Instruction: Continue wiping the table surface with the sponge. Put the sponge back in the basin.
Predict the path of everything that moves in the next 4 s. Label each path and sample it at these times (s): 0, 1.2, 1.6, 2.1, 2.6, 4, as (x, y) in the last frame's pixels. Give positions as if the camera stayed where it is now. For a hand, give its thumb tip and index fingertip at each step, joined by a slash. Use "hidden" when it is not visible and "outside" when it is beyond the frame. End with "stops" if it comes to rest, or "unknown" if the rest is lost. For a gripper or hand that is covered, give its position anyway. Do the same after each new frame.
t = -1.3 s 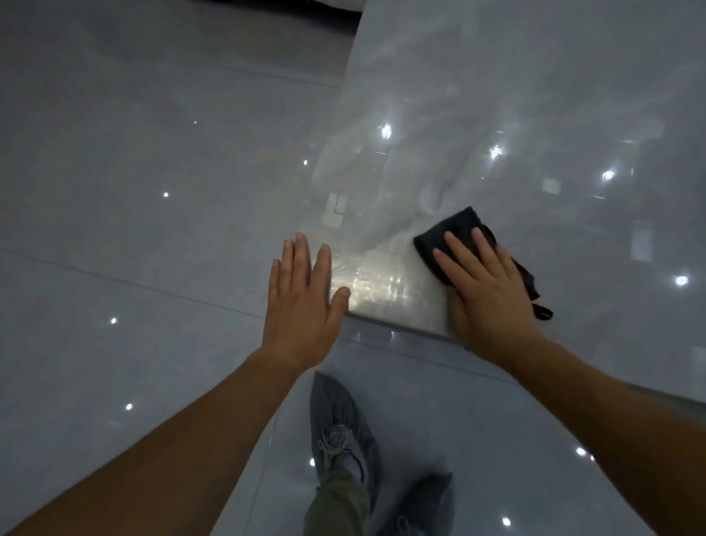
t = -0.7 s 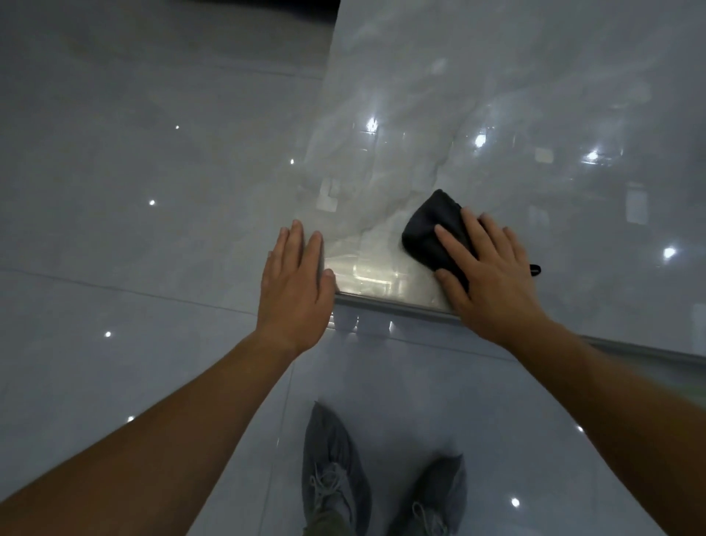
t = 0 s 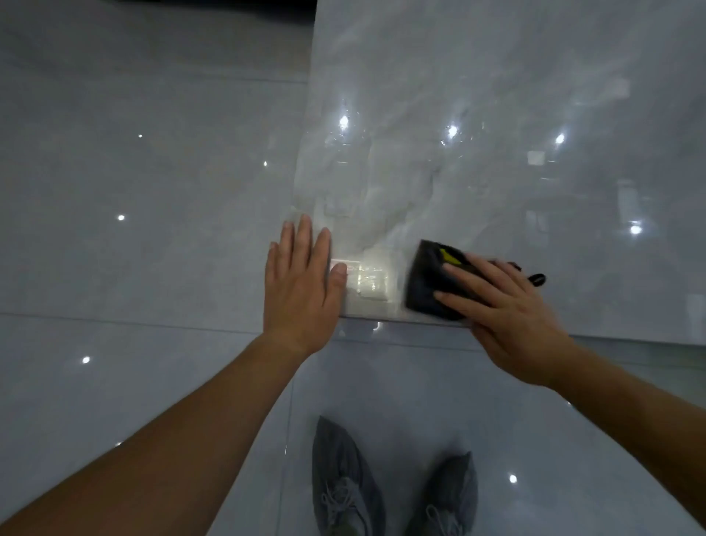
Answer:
dark folded sponge cloth: (455, 283) (612, 220) (407, 156) (597, 154) outside outside
left hand: (336, 262)/(321, 228) (430, 248)/(418, 230) (379, 196)/(369, 160) (426, 188)/(413, 172) outside outside
right hand: (465, 312)/(437, 287) (592, 247)/(594, 214) (401, 190)/(384, 164) (574, 181)/(589, 148) outside outside

